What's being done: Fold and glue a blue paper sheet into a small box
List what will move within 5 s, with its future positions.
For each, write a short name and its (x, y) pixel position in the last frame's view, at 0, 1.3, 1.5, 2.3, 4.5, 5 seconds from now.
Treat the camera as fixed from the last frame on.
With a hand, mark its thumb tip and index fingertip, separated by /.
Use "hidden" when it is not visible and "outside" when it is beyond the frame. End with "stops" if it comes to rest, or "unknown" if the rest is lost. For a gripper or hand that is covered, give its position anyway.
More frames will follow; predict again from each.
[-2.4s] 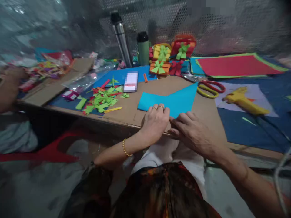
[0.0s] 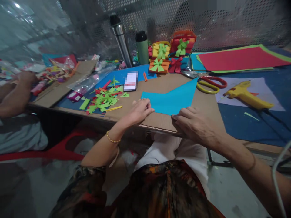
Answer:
blue paper sheet: (176, 101) (173, 100) (175, 101) (171, 101) (160, 105) (162, 104)
yellow-handled scissors: (203, 85) (203, 85) (203, 85) (203, 85) (176, 81) (187, 82)
red-handled scissors: (210, 81) (210, 81) (210, 81) (210, 81) (177, 75) (189, 74)
left hand: (153, 110)/(149, 111) (165, 129)/(167, 111) (166, 132)/(168, 111) (167, 136)/(167, 111) (164, 124)/(164, 105) (165, 127)/(166, 107)
right hand: (174, 122)/(174, 123) (172, 121)/(174, 123) (185, 123)/(186, 128) (193, 127)/(196, 126) (175, 81)/(178, 76) (186, 79)/(189, 78)

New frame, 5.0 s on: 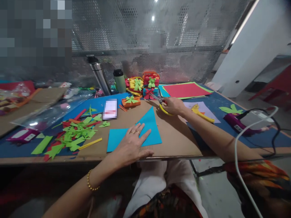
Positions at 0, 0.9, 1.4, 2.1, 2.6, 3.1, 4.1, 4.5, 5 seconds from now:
blue paper sheet: (146, 129) (147, 132) (147, 132) (147, 132) (148, 129) (148, 127) (154, 136) stops
yellow-handled scissors: (163, 108) (169, 117) stops
red-handled scissors: (162, 102) (169, 111) stops
flat metal blade: hidden hidden (166, 100) (180, 113) (170, 115) (162, 122) (178, 158) (175, 157) (175, 162)
orange paper box with green bow: (131, 102) (132, 102) (134, 102) (138, 93) (139, 96) stops
left hand: (153, 153)/(150, 131) (130, 105)/(128, 100) (131, 107)/(132, 99) (133, 106)/(136, 86) (153, 144)/(151, 129) (152, 141)/(147, 125) (161, 158)/(154, 136) (159, 144)/(161, 136) (157, 142)/(161, 134)

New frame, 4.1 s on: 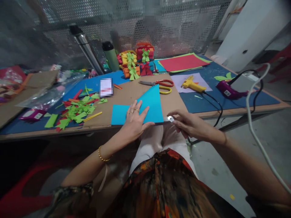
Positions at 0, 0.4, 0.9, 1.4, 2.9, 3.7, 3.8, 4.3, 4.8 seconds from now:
blue paper sheet: (148, 108) (149, 107) (149, 107) (149, 107) (156, 106) (149, 105) stops
flat metal blade: (167, 120) (165, 121) (164, 124) (160, 124) (163, 123) (149, 123) (148, 123) (143, 125) (139, 126)
left hand: (154, 123)/(148, 108) (152, 113)/(155, 107) (150, 111)/(154, 106) (150, 110)/(154, 105) (160, 108)/(160, 101) (133, 115)/(140, 108) (133, 115)/(140, 108) (130, 115)/(139, 110) (129, 114)/(139, 111)
right hand: (170, 121)/(169, 119) (164, 122)/(166, 120) (166, 126)/(165, 124) (160, 125)/(162, 127) (164, 123)/(165, 123) (152, 123)/(154, 123) (151, 123)/(153, 124) (147, 125)/(148, 125) (141, 126)/(144, 126)

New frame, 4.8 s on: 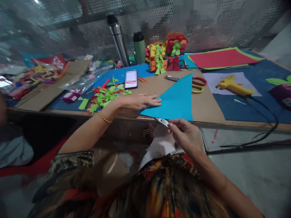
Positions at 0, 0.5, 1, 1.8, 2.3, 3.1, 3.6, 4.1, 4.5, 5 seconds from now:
blue paper sheet: (174, 102) (174, 104) (174, 104) (174, 102) (172, 103) (171, 98) (168, 100) (174, 102) (174, 103) (181, 109)
blue paper strip: hidden hidden hidden hidden hidden hidden hidden (154, 76) (168, 66) (170, 87)
flat metal blade: (163, 122) (161, 122) (160, 121) (151, 120) (173, 115) (214, 90) (187, 70) (198, 66) stops
left hand: (152, 107)/(162, 106) (151, 106)/(161, 106) (155, 108)/(158, 109) (152, 108)/(158, 109) (152, 110)/(158, 108) (154, 109)/(161, 106) (153, 108)/(157, 105) (148, 68)/(147, 79) (165, 61)/(149, 76) (160, 87)/(149, 94)
right hand: (167, 122)/(167, 123) (165, 122)/(165, 123) (164, 121)/(164, 122) (155, 119)/(155, 120) (192, 119)/(187, 117) (219, 98)/(213, 95) (188, 69)/(192, 63) (200, 62)/(197, 48) (179, 101)/(174, 90) (191, 78)/(195, 84)

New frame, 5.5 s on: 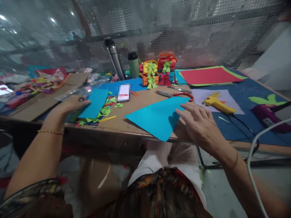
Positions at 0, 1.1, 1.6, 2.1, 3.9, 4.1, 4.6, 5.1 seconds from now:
blue paper sheet: (160, 118) (148, 121) (151, 123) (161, 116) (166, 114) stops
yellow-handled scissors: (181, 104) (181, 104) (176, 98) (173, 94) (173, 92) stops
red-handled scissors: (181, 95) (181, 95) (175, 91) (170, 88) stops
left hand: (97, 98)/(87, 98) (138, 107)/(136, 104) (144, 121)/(149, 113) (160, 123)/(157, 110) (151, 114)/(144, 99) (150, 115)/(146, 101) (146, 113)/(142, 100) (141, 103)/(141, 103)
right hand: (183, 121)/(173, 112) (188, 105)/(183, 98) unknown

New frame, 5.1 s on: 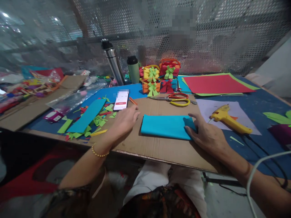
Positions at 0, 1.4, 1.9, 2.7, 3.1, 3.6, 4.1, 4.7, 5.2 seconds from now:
left hand: (140, 114)/(140, 113) (143, 115)/(141, 118) (145, 112)/(140, 116) (163, 147)/(157, 127) (162, 146)/(157, 128) (159, 142)/(157, 127) (158, 141)/(155, 126) stops
right hand: (188, 126)/(190, 115) (187, 126)/(189, 117) (187, 126)/(189, 116) (188, 125)/(190, 116) (188, 125)/(190, 117) (194, 125)/(197, 114) (191, 125)/(194, 114) (189, 122)/(192, 115) (191, 125)/(191, 117)

